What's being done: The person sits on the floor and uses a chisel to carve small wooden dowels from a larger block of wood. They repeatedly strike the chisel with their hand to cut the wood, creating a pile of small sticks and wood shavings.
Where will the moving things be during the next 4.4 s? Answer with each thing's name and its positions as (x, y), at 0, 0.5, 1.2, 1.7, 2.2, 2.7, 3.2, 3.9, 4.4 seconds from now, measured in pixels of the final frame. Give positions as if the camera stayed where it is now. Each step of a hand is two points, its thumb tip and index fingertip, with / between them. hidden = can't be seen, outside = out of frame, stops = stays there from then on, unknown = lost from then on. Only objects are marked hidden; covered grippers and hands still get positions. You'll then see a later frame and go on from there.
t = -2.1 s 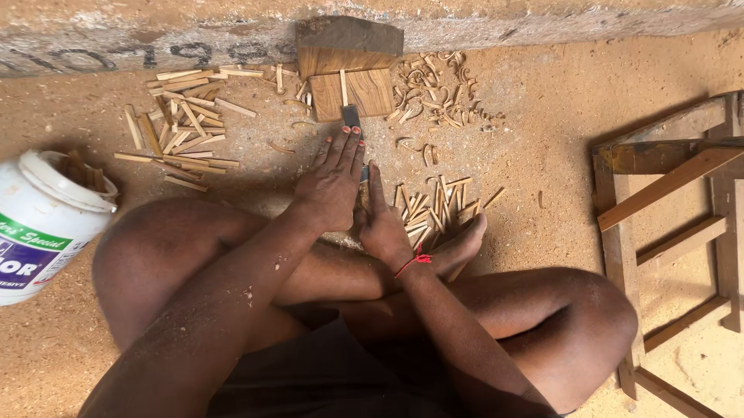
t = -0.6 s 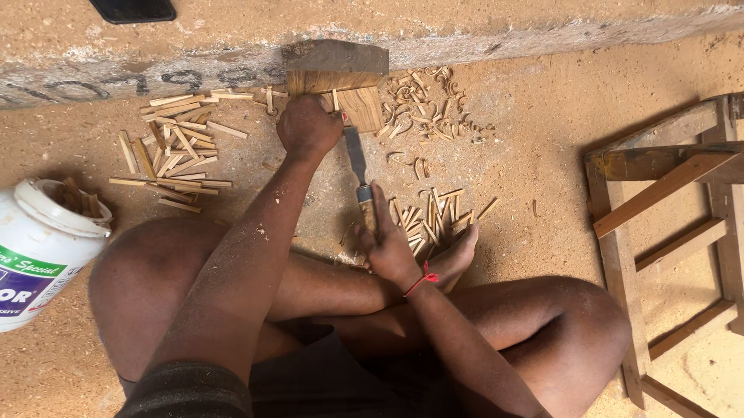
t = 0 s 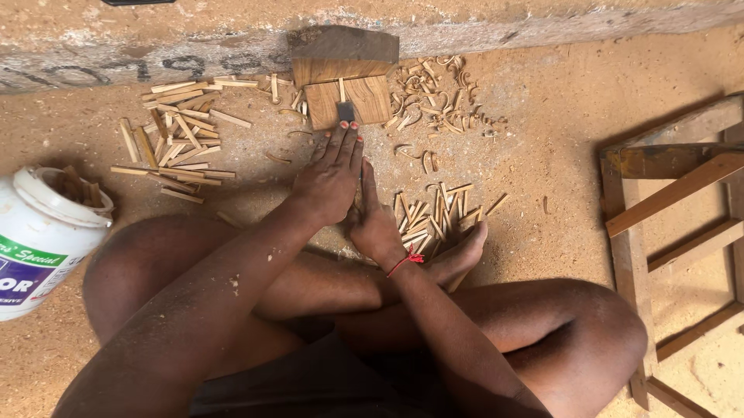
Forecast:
chisel with wooden handle: (355, 172) (354, 149) (496, 167) (525, 155) (531, 157) (499, 157) (493, 161) (490, 161) (475, 165)
small wooden stick: (342, 93) (342, 93) (356, 95) (411, 159) (400, 197) stops
left hand: (349, 182)/(357, 134) (344, 168)/(355, 103) (350, 114)/(340, 94) (401, 161)/(415, 148) (373, 175)/(383, 160) (177, 77)/(191, 77) (161, 84)/(173, 75) (176, 112)/(174, 97) (269, 102)/(264, 90)
right hand: (348, 212)/(375, 161) (350, 191)/(372, 136) (476, 210)/(513, 151) (497, 194)/(544, 144) (498, 197)/(551, 147) (475, 205)/(519, 144) (474, 211)/(513, 150) (469, 207)/(508, 148) (453, 208)/(491, 152)

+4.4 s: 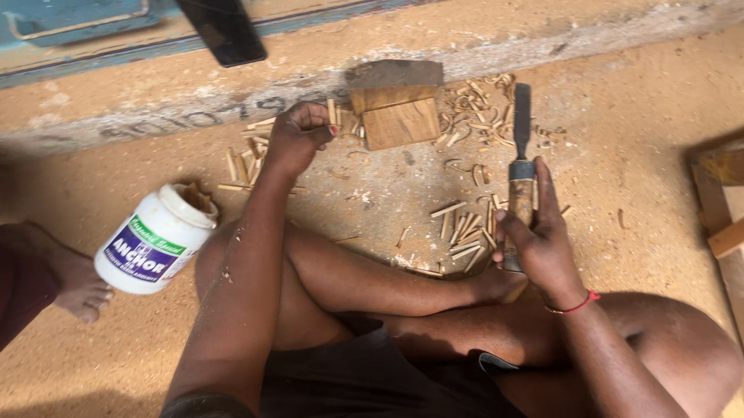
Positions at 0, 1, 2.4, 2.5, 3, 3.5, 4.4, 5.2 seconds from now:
chisel with wooden handle: (522, 173) (431, 201) (401, 173) (400, 166) (418, 191) (410, 197) (403, 164) (411, 199)
small wooden stick: (331, 114) (390, 121) stops
left hand: (334, 129)/(330, 120) (400, 126)/(382, 124) (392, 197)/(404, 138) (398, 184)/(406, 129) (396, 195)/(412, 156) (405, 213)/(411, 162) (401, 184)/(407, 128) (399, 220)/(408, 164)
right hand: (499, 216)/(539, 160) (422, 244)/(447, 194) (396, 207)/(416, 156) (398, 202)/(417, 155) (416, 230)/(434, 183) (409, 238)/(429, 190) (398, 210)/(418, 160) (399, 243)/(429, 184)

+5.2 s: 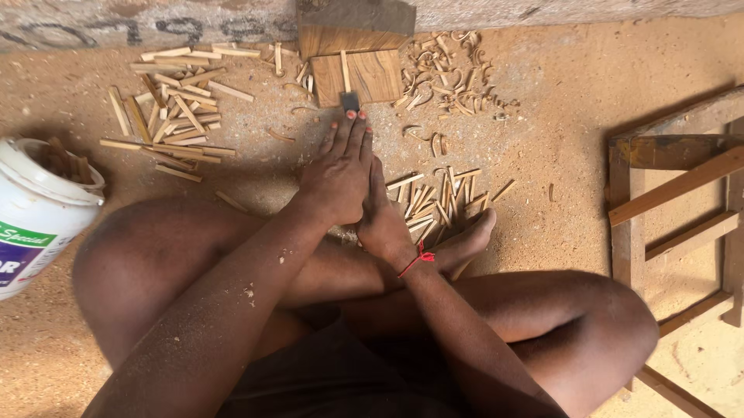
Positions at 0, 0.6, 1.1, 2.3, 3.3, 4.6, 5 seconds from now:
chisel with wooden handle: (362, 166) (382, 141) (372, 146) (393, 145) (364, 161) (359, 128) (360, 131)
left hand: (348, 190)/(360, 126) (372, 166)/(383, 111) (332, 108)/(332, 93) (344, 80)/(339, 76) (346, 173)/(364, 119) (343, 84)/(338, 77) (348, 91)/(336, 79)
right hand: (347, 214)/(382, 151) (369, 185)/(391, 130) (365, 190)/(385, 132) (386, 183)/(407, 137) (357, 201)/(383, 143) (353, 163)/(371, 115) (351, 169)/(374, 120)

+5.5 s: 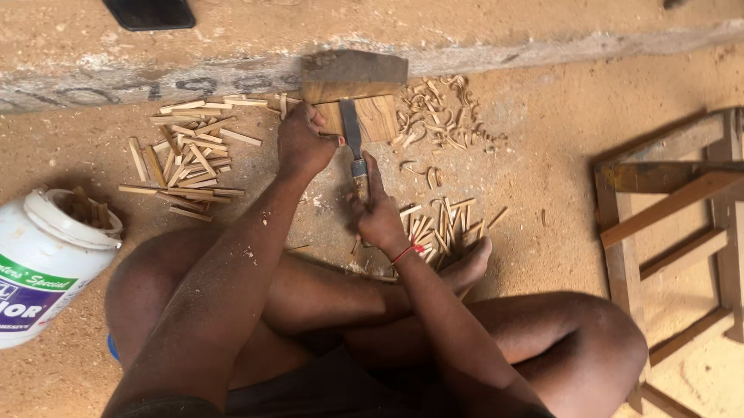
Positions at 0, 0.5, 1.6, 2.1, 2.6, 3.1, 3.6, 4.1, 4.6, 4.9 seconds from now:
chisel with wooden handle: (358, 168) (383, 163) (365, 185) (359, 165) (366, 199) (363, 184) (373, 161) (410, 189) (368, 200) (366, 198)
left hand: (341, 139)/(321, 121) (353, 132)/(339, 115) (352, 222)/(362, 152) (346, 195)/(358, 136) (357, 213)/(367, 158) (352, 215)/(362, 149) (359, 176)/(363, 131) (342, 120)/(331, 121) (345, 118)/(335, 119) (353, 186)/(359, 149)
right hand: (352, 199)/(373, 154) (381, 190)/(392, 154) (363, 220)/(382, 168) (353, 195)/(372, 146) (365, 233)/(381, 183) (365, 222)/(381, 172) (357, 197)/(391, 152) (394, 209)/(426, 177) (364, 231)/(383, 181) (362, 229)/(382, 178)

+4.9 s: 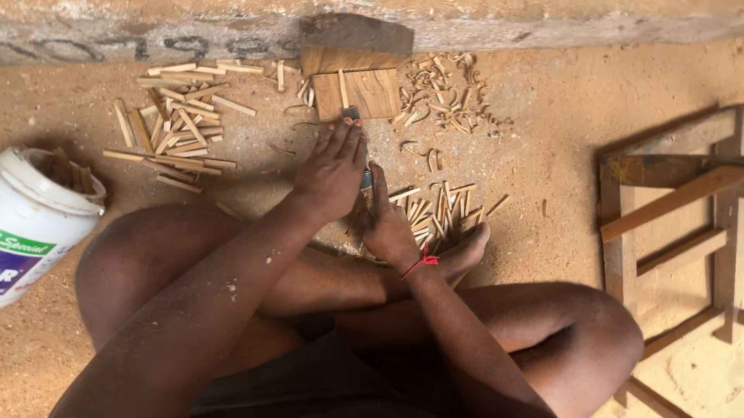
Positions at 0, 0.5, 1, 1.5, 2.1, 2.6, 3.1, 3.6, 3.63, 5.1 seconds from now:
chisel with wooden handle: (364, 178) (351, 141) (463, 166) (489, 173) (503, 176) (497, 175) (468, 174) (460, 175) (458, 177) (396, 189)
small wooden stick: (343, 88) (356, 99) (371, 111) (389, 127) (386, 137) (366, 176) stops
small wooden stick: hidden hidden hidden hidden hidden hidden hidden (290, 97) (293, 98) (342, 89)
left hand: (350, 164)/(358, 126) (345, 143)/(348, 92) (331, 100)/(339, 94) (381, 118)/(389, 91) (378, 127)/(387, 106) (350, 132)/(357, 129) (224, 105)/(240, 95) (280, 92)/(286, 62) (282, 94)/(290, 64) (345, 93)/(322, 87)
right hand: (357, 209)/(381, 158) (341, 176)/(365, 125) (442, 210)/(477, 153) (463, 211)/(502, 155) (473, 213)/(517, 156) (469, 214)/(510, 156) (445, 212)/(484, 156) (437, 213)/(472, 154) (437, 215)/(471, 156) (393, 236)/(411, 184)

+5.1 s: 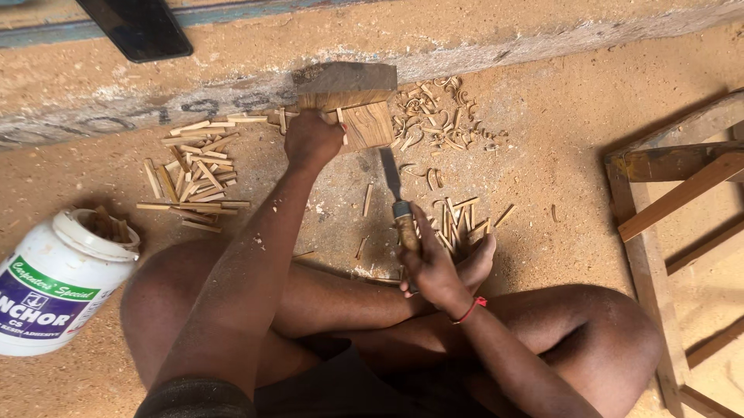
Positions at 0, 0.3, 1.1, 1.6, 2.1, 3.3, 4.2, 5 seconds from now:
chisel with wooden handle: (401, 210) (380, 205) (369, 204) (367, 206) (362, 205) (444, 172) (368, 204) (354, 169)
left hand: (345, 128)/(324, 125) (346, 126)/(329, 125) (349, 125)/(336, 125) (341, 181)/(354, 157) (346, 237)/(358, 169) (351, 131)/(332, 129) (358, 225)/(365, 172) (342, 197)/(352, 138)
right hand: (402, 256)/(415, 204) (378, 246)/(392, 197) (366, 244)/(382, 197) (370, 249)/(383, 195) (361, 245)/(379, 194) (426, 217)/(460, 165) (368, 246)/(384, 193) (349, 204)/(368, 151)

